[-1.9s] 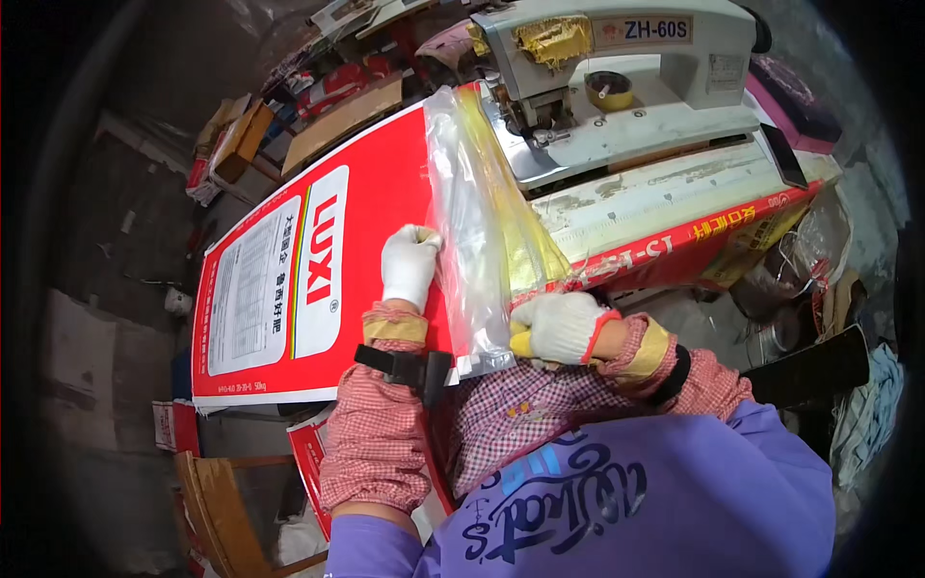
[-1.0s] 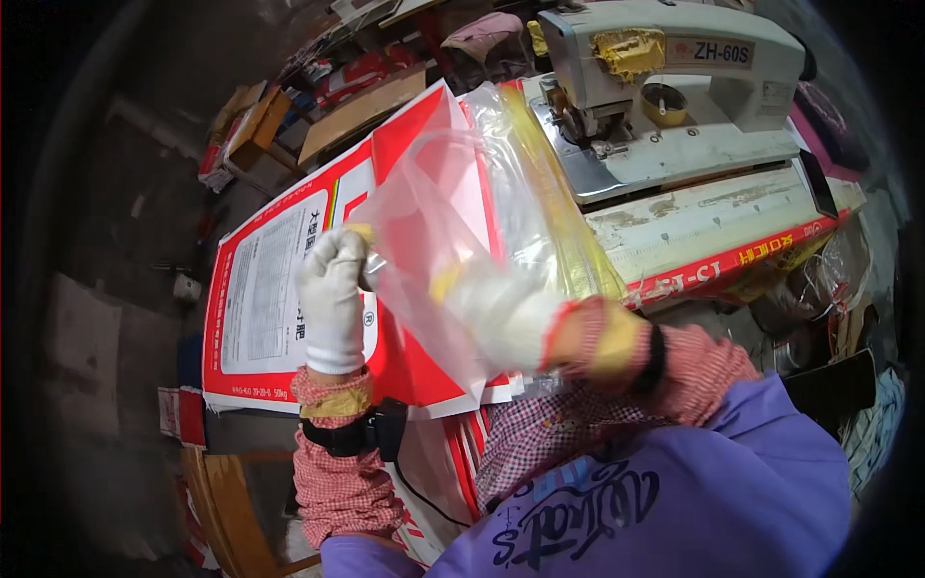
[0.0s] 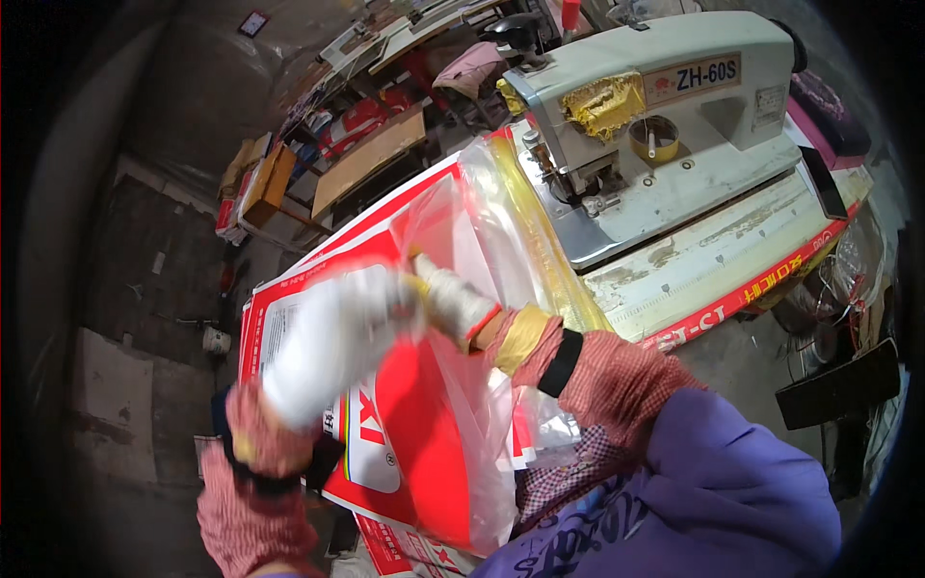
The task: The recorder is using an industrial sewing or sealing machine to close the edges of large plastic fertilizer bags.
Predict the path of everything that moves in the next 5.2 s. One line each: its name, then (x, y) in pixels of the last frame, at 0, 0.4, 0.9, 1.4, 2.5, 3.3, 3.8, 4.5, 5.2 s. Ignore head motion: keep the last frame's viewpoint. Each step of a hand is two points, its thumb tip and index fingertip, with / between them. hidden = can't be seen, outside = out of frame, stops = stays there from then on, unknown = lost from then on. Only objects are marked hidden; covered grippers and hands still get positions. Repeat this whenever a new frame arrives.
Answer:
red and white LUXI fertilizer bag with clear liner: (393, 390) (409, 395) (386, 368) (436, 376) (538, 382) (533, 390) (497, 332) (510, 325) (503, 285)
left hand: (416, 344)/(407, 328) (442, 244)/(443, 237) (369, 145)/(364, 149) (321, 60)/(299, 78) (485, 178)/(488, 170) (520, 210)/(527, 205) (472, 132)/(469, 124) (617, 315)/(608, 326) (578, 470)/(569, 473)
right hand: (396, 276)/(406, 253) (392, 358)/(395, 332) (406, 425)/(405, 425) (612, 370)/(612, 357) (671, 397)/(660, 395) (683, 437)/(683, 436) (567, 263)/(564, 250) (564, 258)/(559, 248) (602, 333)/(600, 321)

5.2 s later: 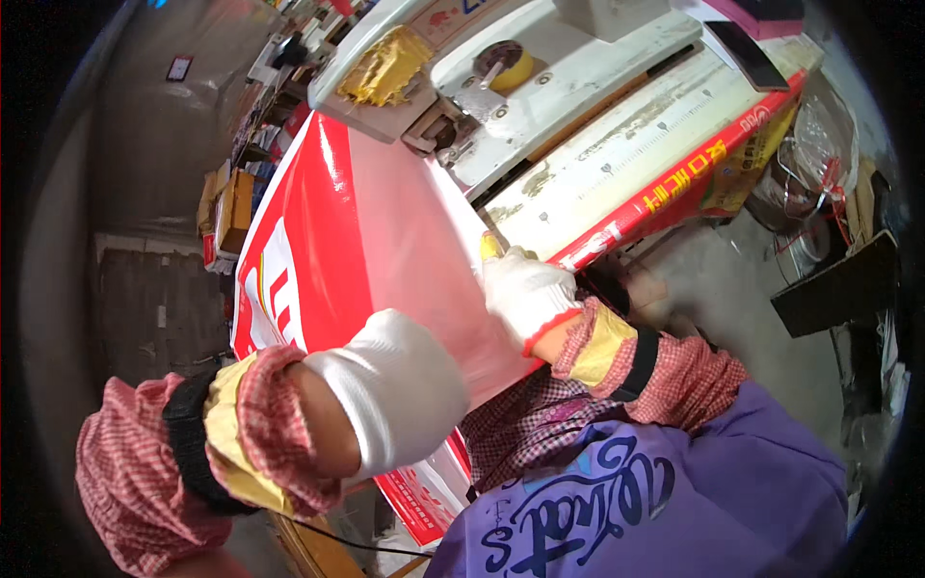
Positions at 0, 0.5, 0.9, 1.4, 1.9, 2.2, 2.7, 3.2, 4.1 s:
red and white LUXI fertilizer bag with clear liner: (354, 260) (334, 285) (343, 236) (348, 236) (349, 222) (362, 244) (355, 218) (356, 225) (358, 253)
left hand: (428, 418)/(426, 420) (409, 415)/(404, 407) (327, 357)/(320, 345) (396, 379)/(372, 353) (465, 349)/(448, 285) (465, 393)/(436, 364) (419, 292)/(433, 247) (431, 264)/(440, 238) (414, 371)/(393, 336)
right hand: (495, 277)/(498, 264) (448, 236)/(455, 231) (453, 223)/(458, 202) (438, 217)/(444, 210) (462, 215)/(457, 192) (459, 223)/(456, 194) (455, 224)/(451, 186) (456, 225)/(449, 182) (458, 223)/(449, 178)

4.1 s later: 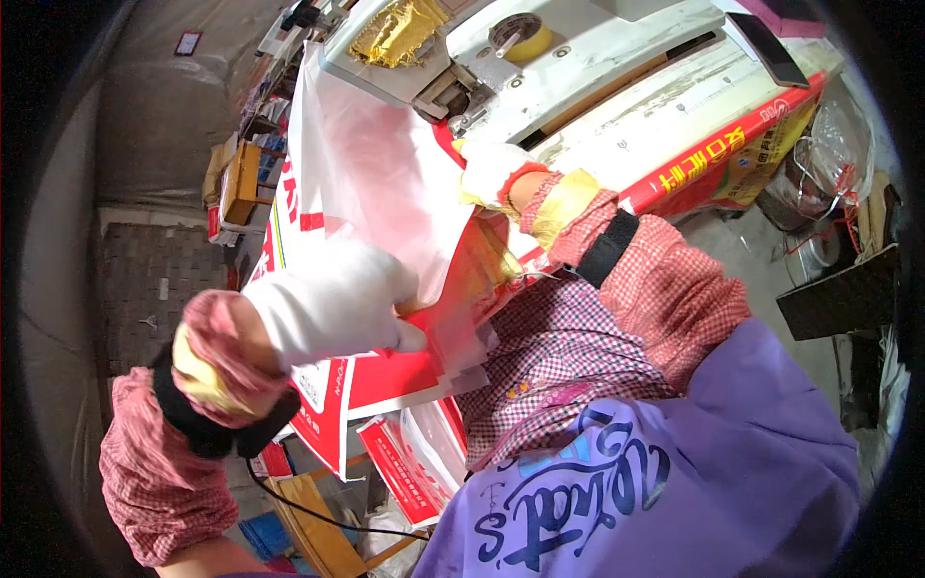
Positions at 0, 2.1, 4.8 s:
red and white LUXI fertilizer bag with clear liner: (361, 217) (285, 152) (362, 524)
left hand: (414, 341)/(393, 303) (416, 161)/(412, 165) (467, 574)/(470, 575)
right hand: (467, 192)/(460, 146) (425, 188)/(418, 178) (313, 380)/(324, 376)

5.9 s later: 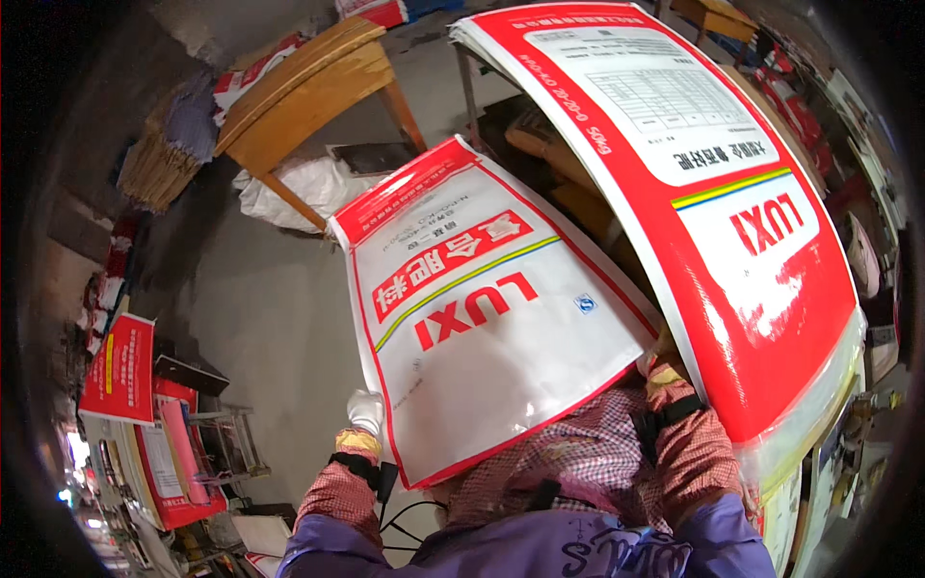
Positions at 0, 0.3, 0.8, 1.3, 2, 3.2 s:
red and white LUXI fertilizer bag with clear liner: (484, 311) (451, 308) (708, 491) stops
red and white LUXI fertilizer bag with clear liner: (723, 202) (723, 202) (723, 202) (723, 202) (706, 194) (655, 198)
left hand: (377, 398)/(369, 402) (375, 404)/(366, 405) (676, 388)/(693, 365) (743, 433)/(752, 418) (763, 426)/(775, 413) (623, 455)/(619, 449)
right hand: (623, 319)/(619, 309) (647, 358)/(635, 347) (703, 469)/(704, 448) (720, 493)/(715, 481) (787, 396)/(780, 390) (826, 326)/(817, 320)

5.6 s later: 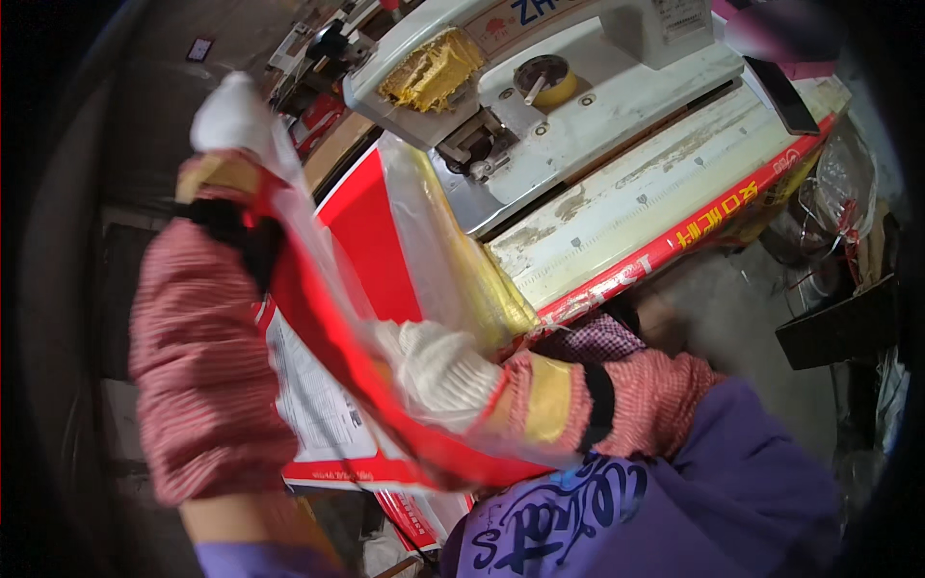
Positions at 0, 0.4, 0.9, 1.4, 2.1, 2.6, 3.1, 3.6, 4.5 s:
red and white LUXI fertilizer bag with clear liner: (347, 368) (440, 393) (424, 390) (396, 334) (350, 338) (345, 348) (298, 231) (249, 251) (313, 241)
left hand: (154, 148)/(153, 154) (380, 191)/(381, 189) (385, 209)/(392, 204) (299, 152)/(299, 145) (379, 441)/(365, 420) (498, 524)/(501, 521) (367, 356)/(330, 331) (383, 431)/(366, 428) (445, 377)/(449, 358)
right hand: (387, 401)/(385, 379) (598, 382)/(588, 376) (611, 392)/(610, 381) (423, 244)/(432, 234) (433, 238)/(438, 228) (495, 321)/(488, 281) (454, 243)/(459, 241) (404, 270)/(408, 285) (516, 292)/(513, 282)

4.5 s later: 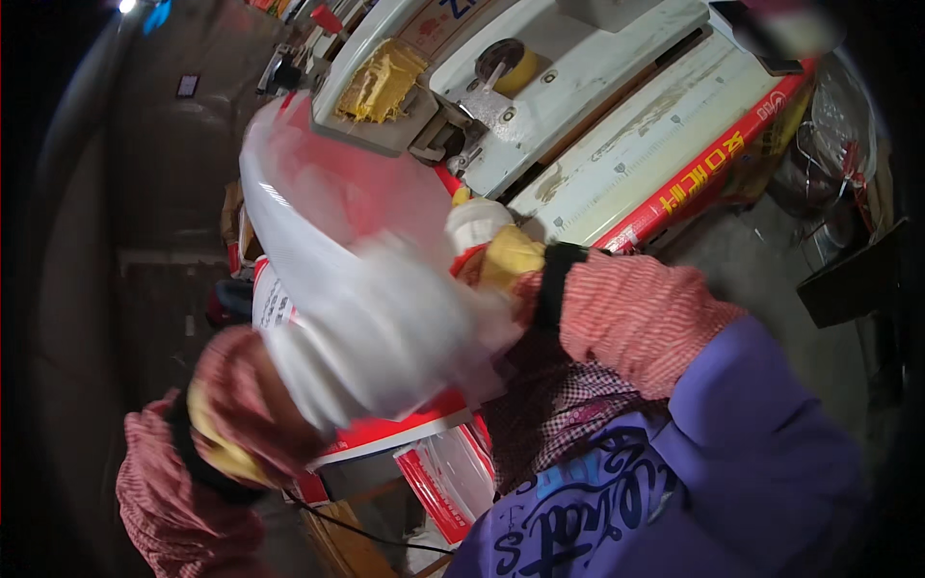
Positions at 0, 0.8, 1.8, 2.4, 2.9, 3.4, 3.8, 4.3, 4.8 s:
red and white LUXI fertilizer bag with clear liner: (340, 217) (283, 224) (336, 426) (408, 511) (474, 485) (466, 490) (426, 503) stops
red and white LUXI fertilizer bag with clear liner: (383, 426) (383, 426) (383, 426) (383, 426) (383, 426) (383, 426) (383, 426) (343, 357) (306, 379)
left hand: (439, 324)/(446, 309) (410, 185)/(409, 183) (377, 469)/(387, 457) (511, 571)/(514, 568) (579, 532)/(578, 538) (477, 549)/(475, 549) (427, 466)/(428, 443) (445, 337)/(440, 326) (342, 363)/(351, 348)
right hand: (538, 263)/(536, 253) (429, 235)/(424, 191) (458, 420)/(464, 423) (409, 409)/(435, 395) (457, 397)/(466, 381) (476, 502)/(490, 497) outside (437, 571)/(424, 555) (446, 342)/(454, 340)

